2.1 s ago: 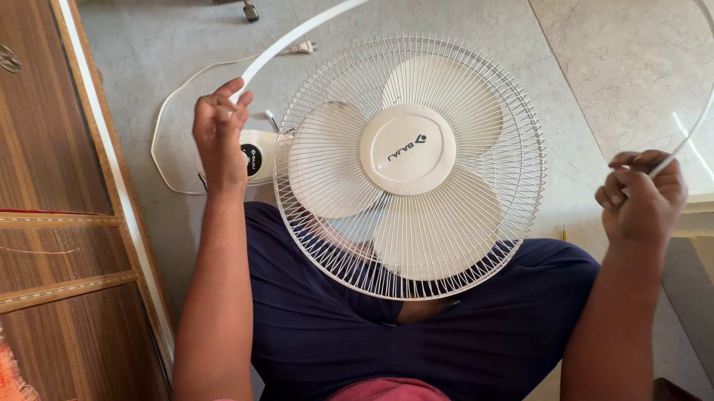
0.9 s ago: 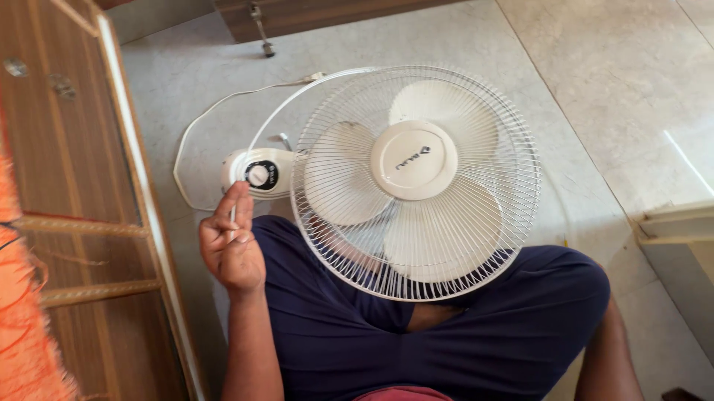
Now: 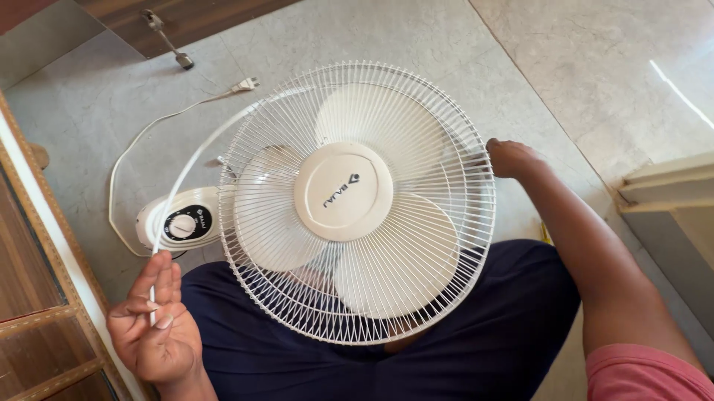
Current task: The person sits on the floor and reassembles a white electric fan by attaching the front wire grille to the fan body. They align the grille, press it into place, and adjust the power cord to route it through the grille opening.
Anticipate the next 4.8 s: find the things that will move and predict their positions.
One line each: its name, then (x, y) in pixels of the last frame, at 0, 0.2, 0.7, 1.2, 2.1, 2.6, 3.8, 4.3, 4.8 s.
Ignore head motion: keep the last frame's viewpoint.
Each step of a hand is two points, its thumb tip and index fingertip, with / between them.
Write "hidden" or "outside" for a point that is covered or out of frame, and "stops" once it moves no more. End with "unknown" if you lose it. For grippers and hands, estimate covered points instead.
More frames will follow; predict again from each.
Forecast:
white plastic grille rim ring: (284, 94) (290, 101) (353, 61) (358, 36) (357, 46) (360, 53) (483, 164) (185, 207) (196, 253)
left hand: (164, 319)/(153, 309) (170, 312)/(145, 281) (163, 324)/(129, 274) (208, 324)/(203, 289) (217, 340)/(206, 309) (218, 344)/(208, 313) (223, 315)/(208, 287) (210, 280)/(198, 251) (214, 281)/(204, 249)
right hand: (485, 159)/(489, 149) (473, 141)/(475, 147) (551, 100)/(540, 95) (591, 77)/(568, 79) (604, 92)/(579, 91) (604, 83)/(582, 86) (531, 148)/(526, 139) (355, 180)/(343, 152) outside

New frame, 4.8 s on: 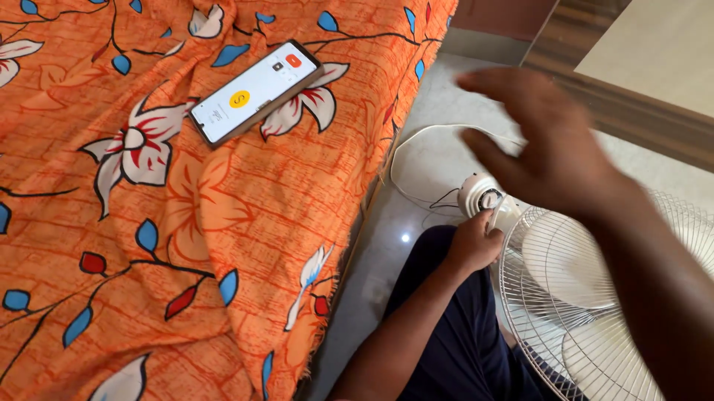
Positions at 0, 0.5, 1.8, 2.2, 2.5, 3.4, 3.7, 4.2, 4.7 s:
white plastic grille rim ring: (499, 208) hidden (554, 184) (549, 194) (559, 196) (587, 202) (585, 201) outside outside
left hand: (495, 232)/(492, 210) (505, 234)/(498, 229) (509, 241)/(504, 240) (500, 231)/(501, 213) (477, 238)/(480, 214) (478, 228)/(476, 208) (483, 227)/(484, 210) (485, 236)/(485, 217) (477, 269)/(475, 246)
right hand: (465, 135)/(465, 81) (315, 101)/(312, 31) (298, 115)/(292, 50) (419, 196)/(454, 106) outside outside outside outside outside

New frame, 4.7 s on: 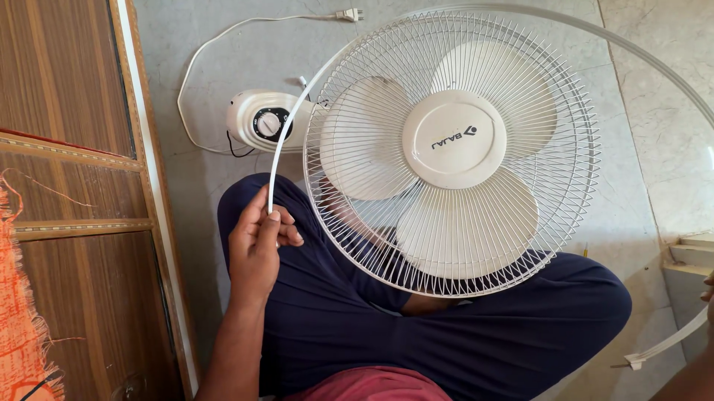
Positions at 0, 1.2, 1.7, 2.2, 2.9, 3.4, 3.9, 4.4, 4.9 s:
white plastic grille rim ring: (535, 12) (558, 16) outside outside (669, 44) outside outside outside outside
white electric fan body: (415, 148) (414, 144) (417, 95) (416, 86) (406, 84) (414, 82) stops
front wire grille with logo cap: (453, 138) (452, 135) (460, 75) (457, 67) (444, 66) (448, 62) (453, 69) (456, 65) (463, 56)
left hand: (275, 213)/(271, 184) (298, 131)/(298, 114) (301, 81)/(297, 64) (303, 73)/(296, 55) (304, 71)/(298, 53) (309, 69)/(303, 51) (309, 69)/(302, 52) (302, 68)/(296, 51) (303, 59)/(300, 41)
right hand: (703, 262)/(691, 257) (583, 183)/(573, 179) (593, 122)/(583, 122) (594, 114)/(578, 116) (613, 141)/(598, 149) (544, 158)/(558, 162) (603, 85)/(593, 105) (602, 86)/(598, 96) (607, 84)/(594, 126)

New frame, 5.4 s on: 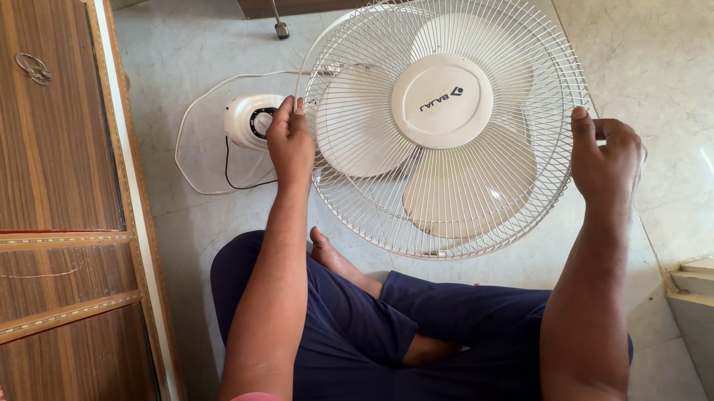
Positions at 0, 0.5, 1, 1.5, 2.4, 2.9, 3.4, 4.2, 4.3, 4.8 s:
white plastic grille rim ring: (331, 25) (334, 24) (335, 23) (339, 23) (357, 7) (531, 4) (647, 54) (676, 133) (673, 134) (670, 137)
left hand: (297, 111)/(293, 96) (298, 109)/(294, 95) (298, 110)/(294, 95) (300, 110)/(296, 96) (296, 110)/(290, 94) (291, 110)/(286, 94) (288, 127)/(285, 110) (279, 148)/(277, 128) stops
right hand: (577, 115)/(582, 141) (573, 113)/(580, 144) (573, 113)/(580, 143) (577, 115)/(579, 140) (520, 188)/(526, 186) (598, 164)/(594, 157) (652, 178)/(645, 178) (651, 219)/(641, 219) stops

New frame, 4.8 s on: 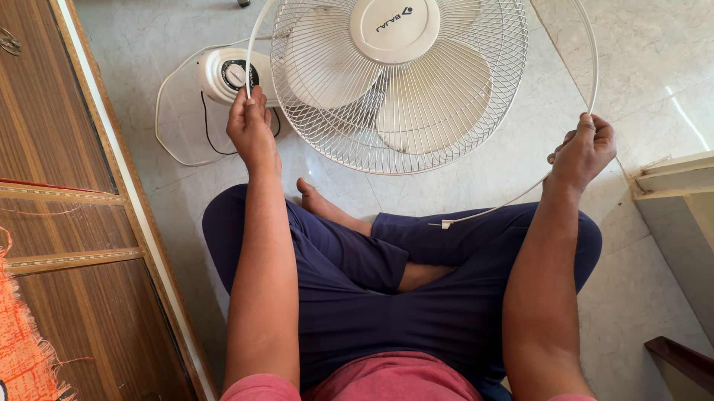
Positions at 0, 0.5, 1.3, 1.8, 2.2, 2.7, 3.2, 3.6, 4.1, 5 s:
white plastic grille rim ring: (587, 22) (584, 19) (563, 30) (552, 26) (540, 31) (526, 31) (523, 36) (526, 28) (527, 30) (525, 47)
left hand: (249, 102)/(243, 86) (248, 103)/(244, 88) (255, 104)/(251, 89) (255, 106)/(251, 91) (256, 106)/(251, 91) (259, 105)/(254, 89) (264, 104)/(261, 90) (269, 105)/(265, 88) (270, 104)/(268, 89) (274, 110)/(272, 91)
right hand: (589, 116)/(581, 118) (589, 117)/(581, 119) (565, 141)/(557, 141) (549, 148)/(541, 149) (530, 159)/(524, 159) (501, 165)/(495, 165) (487, 165)/(483, 162) stops

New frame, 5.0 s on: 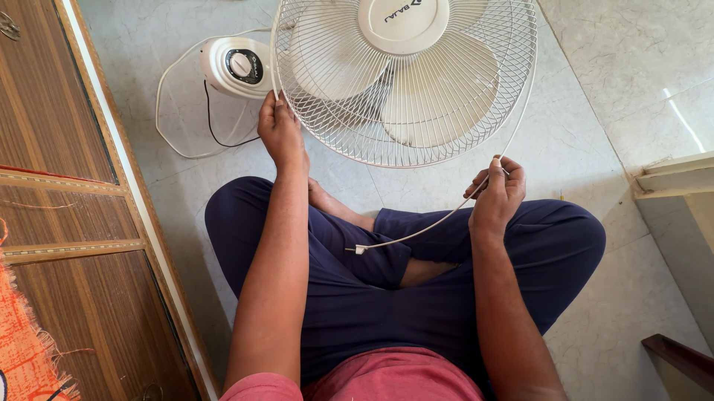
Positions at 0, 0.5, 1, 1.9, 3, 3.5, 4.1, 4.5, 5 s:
left hand: (279, 103)/(278, 84) (283, 105)/(283, 88) (283, 104)/(281, 86) (279, 104)/(282, 86) (290, 106)/(293, 90) (289, 108)/(290, 89) (289, 108)/(290, 90) (290, 109)/(291, 93) (297, 112)/(295, 93)
right hand: (498, 161)/(494, 158) (498, 160)/(494, 157) (495, 159)/(492, 156) (494, 161)/(490, 158) (494, 157)/(488, 155) (484, 160)/(481, 158) (481, 152)/(476, 153) (477, 148)/(469, 156) (451, 158)/(446, 167)

